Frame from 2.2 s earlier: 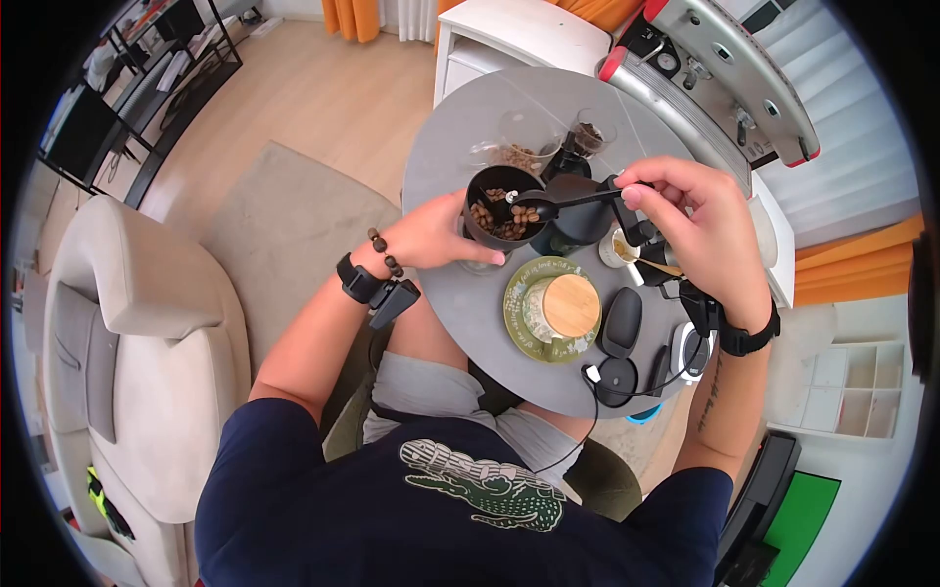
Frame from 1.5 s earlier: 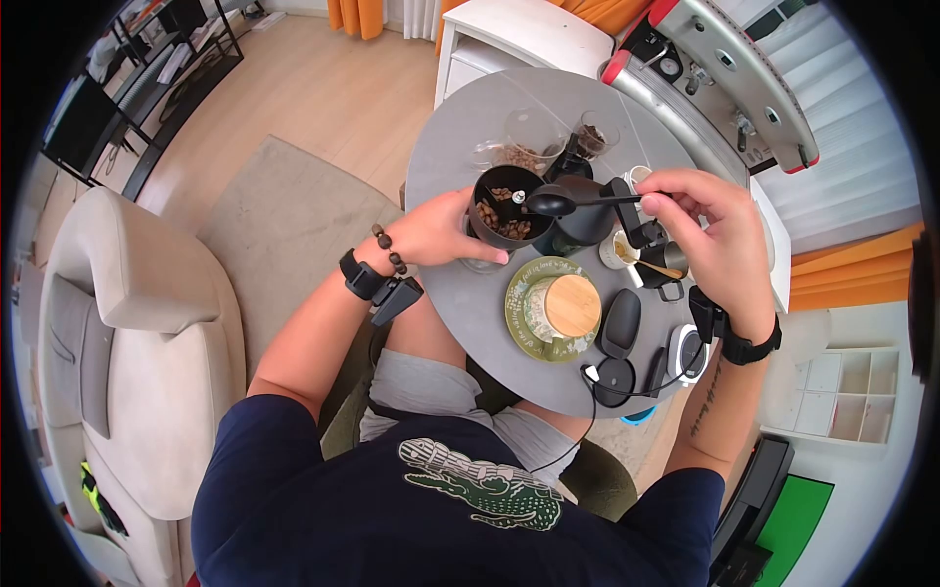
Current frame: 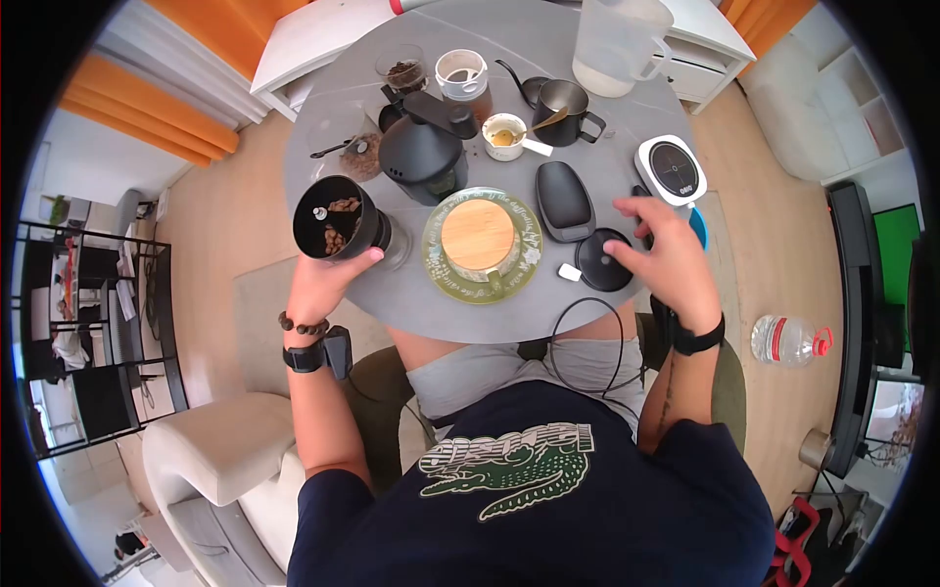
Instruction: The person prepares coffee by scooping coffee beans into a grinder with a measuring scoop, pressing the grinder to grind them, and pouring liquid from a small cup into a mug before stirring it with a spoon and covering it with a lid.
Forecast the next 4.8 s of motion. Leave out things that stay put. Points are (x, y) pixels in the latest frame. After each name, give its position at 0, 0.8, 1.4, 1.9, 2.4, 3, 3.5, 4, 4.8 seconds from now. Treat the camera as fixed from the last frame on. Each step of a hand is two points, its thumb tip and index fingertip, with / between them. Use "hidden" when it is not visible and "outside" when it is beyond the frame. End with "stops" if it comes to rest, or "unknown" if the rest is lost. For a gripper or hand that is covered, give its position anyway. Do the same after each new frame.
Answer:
round black grinder lid: (604, 260) (605, 260) (608, 267) (520, 248) (308, 225) (311, 227) (319, 221) (330, 212) (334, 212)
right hand: (614, 249)/(621, 204) (607, 271)/(614, 218) (607, 275)/(620, 241) (544, 250)/(532, 227) (341, 244)/(314, 230) (327, 268)/(308, 234) (320, 264)/(313, 205) (513, 222)/(519, 183) (553, 276)/(554, 253)

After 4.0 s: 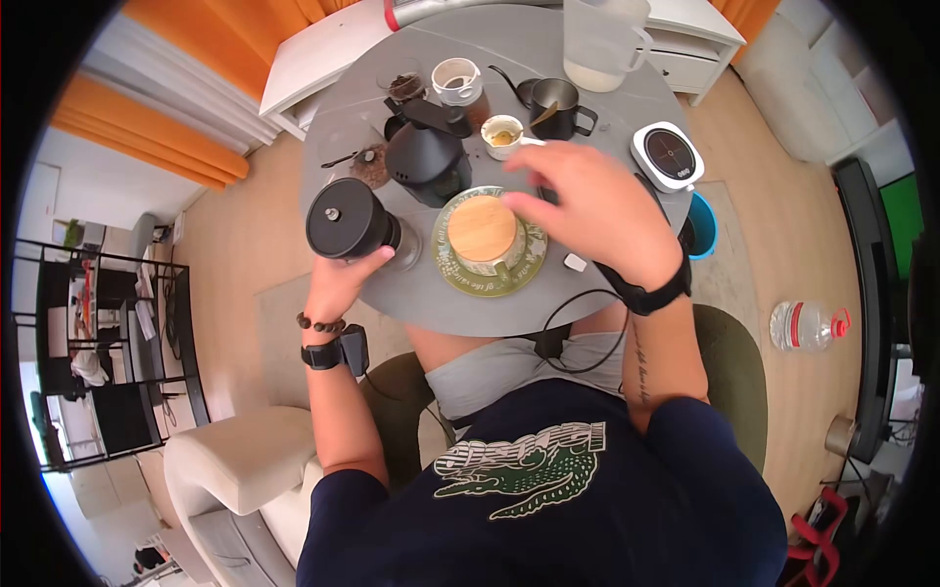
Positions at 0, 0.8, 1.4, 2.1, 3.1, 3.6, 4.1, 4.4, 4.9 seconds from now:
small silver grinder knob: (576, 263) (563, 246) (322, 204) (328, 207) (322, 211) (320, 213) (330, 207) stops
left hand: (388, 250)/(373, 219) (389, 252)/(373, 221) (389, 253)/(371, 212) (391, 254)/(370, 211) (390, 251)/(369, 213) (393, 256)/(368, 212) (398, 252)/(351, 199) (396, 254)/(358, 204) (398, 247)/(349, 199)
right hand: (511, 209)/(514, 173) (556, 260)/(555, 239) (325, 212)/(315, 204) (328, 211)/(331, 205) (329, 221)/(341, 207) (335, 213)/(342, 204) (351, 201)/(335, 209) (341, 212)/(332, 211) (328, 220)/(340, 200)

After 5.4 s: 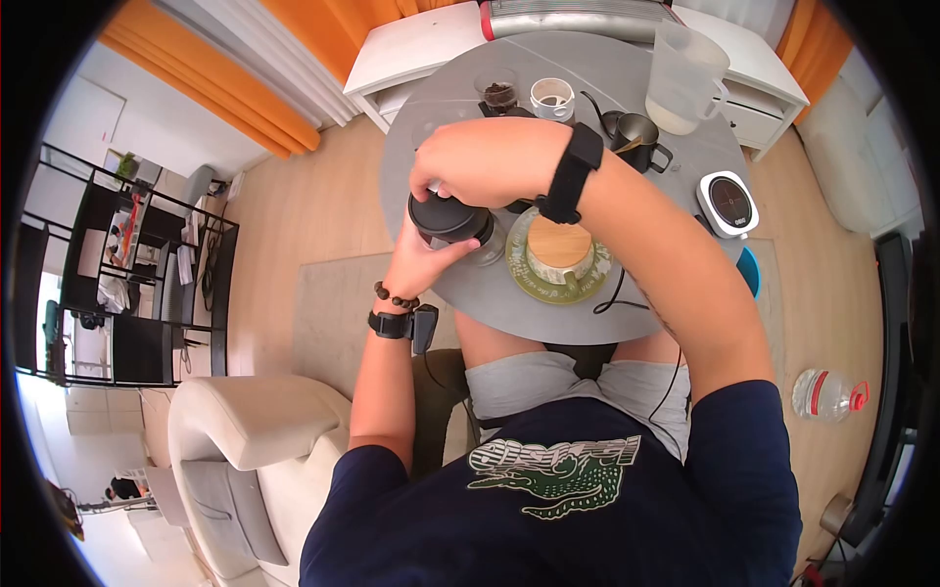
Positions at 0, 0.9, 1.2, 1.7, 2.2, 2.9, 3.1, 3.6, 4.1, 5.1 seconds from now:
left hand: (476, 247)/(440, 184) (480, 236)/(438, 184) (481, 236)/(437, 184) (482, 236)/(438, 183) (488, 232)/(425, 178) (484, 236)/(436, 181) stops
right hand: (447, 188)/(436, 191) (459, 174)/(452, 171) (457, 170)/(446, 170) (443, 193)/(450, 179) (432, 180)/(449, 175) (454, 185)/(458, 168) (445, 188)/(460, 170) (449, 185)/(433, 187) (460, 174)/(462, 167) (440, 193)/(423, 195)

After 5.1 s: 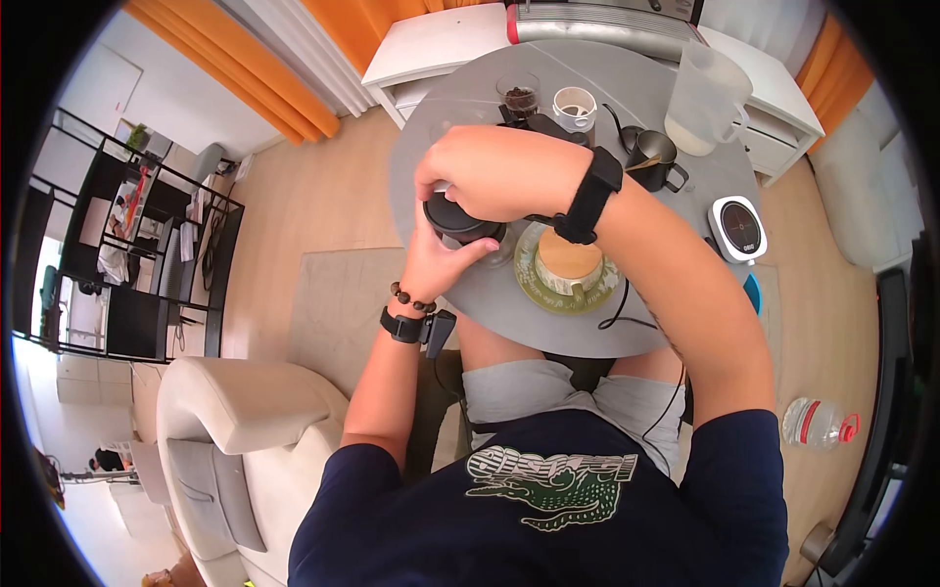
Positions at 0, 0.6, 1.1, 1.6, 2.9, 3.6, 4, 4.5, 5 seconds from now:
left hand: (495, 243)/(441, 178) (502, 235)/(434, 173) (491, 231)/(426, 171) (493, 228)/(423, 171) (497, 222)/(419, 177) (489, 221)/(417, 176) (492, 222)/(421, 176) (487, 224)/(422, 173) (480, 226)/(422, 170)
right hand: (456, 193)/(439, 193) (441, 173)/(452, 168) (458, 184)/(434, 169) (454, 180)/(451, 174) (449, 191)/(430, 198) (425, 171)/(433, 164) (453, 186)/(426, 181) (456, 186)/(441, 173) (452, 189)/(446, 171)

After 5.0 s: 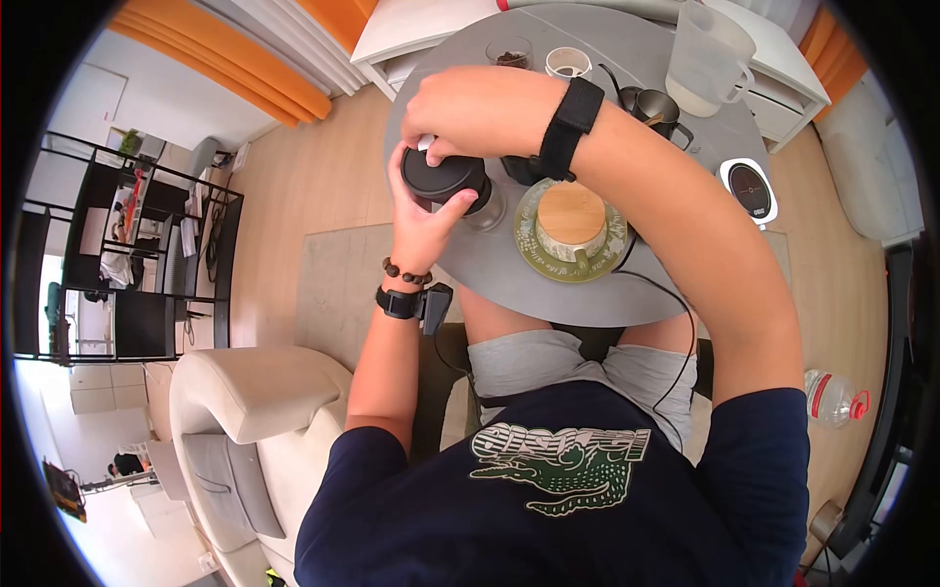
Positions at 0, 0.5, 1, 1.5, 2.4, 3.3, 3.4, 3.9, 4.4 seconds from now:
left hand: (473, 192)/(409, 139) (477, 196)/(445, 152) (476, 195)/(443, 153) (474, 195)/(444, 157) (477, 188)/(437, 153) stops
right hand: (439, 154)/(431, 137) (434, 147)/(454, 126) (429, 146)/(453, 127) (421, 152)/(454, 131) (450, 157)/(458, 152) (438, 154)/(451, 144) (446, 159)/(450, 150) (446, 151)/(456, 145) (429, 146)/(437, 138)

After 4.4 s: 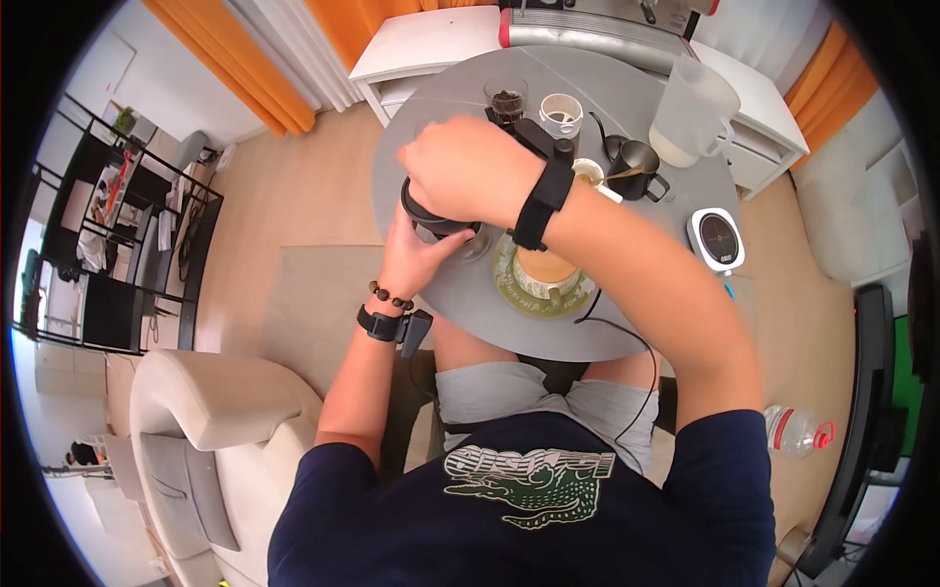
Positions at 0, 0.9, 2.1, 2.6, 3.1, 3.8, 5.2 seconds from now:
black manual coffee grinder: (444, 225) (445, 218) (437, 225) (431, 226) hidden hidden (417, 230)
round black grinder lid: (436, 200) (439, 193) (431, 202) (427, 203) hidden hidden (416, 205)
left hand: (465, 233)/(431, 181) (474, 232)/(422, 180) (471, 230)/(428, 184) (468, 230)/(426, 184) (459, 230)/(439, 202) (466, 226)/(416, 187) (462, 221)/(408, 185)
right hand: (429, 180)/(436, 174) (431, 185)/(442, 176) (438, 191)/(449, 173) (429, 189)/(456, 177) (419, 190)/(425, 188) stops

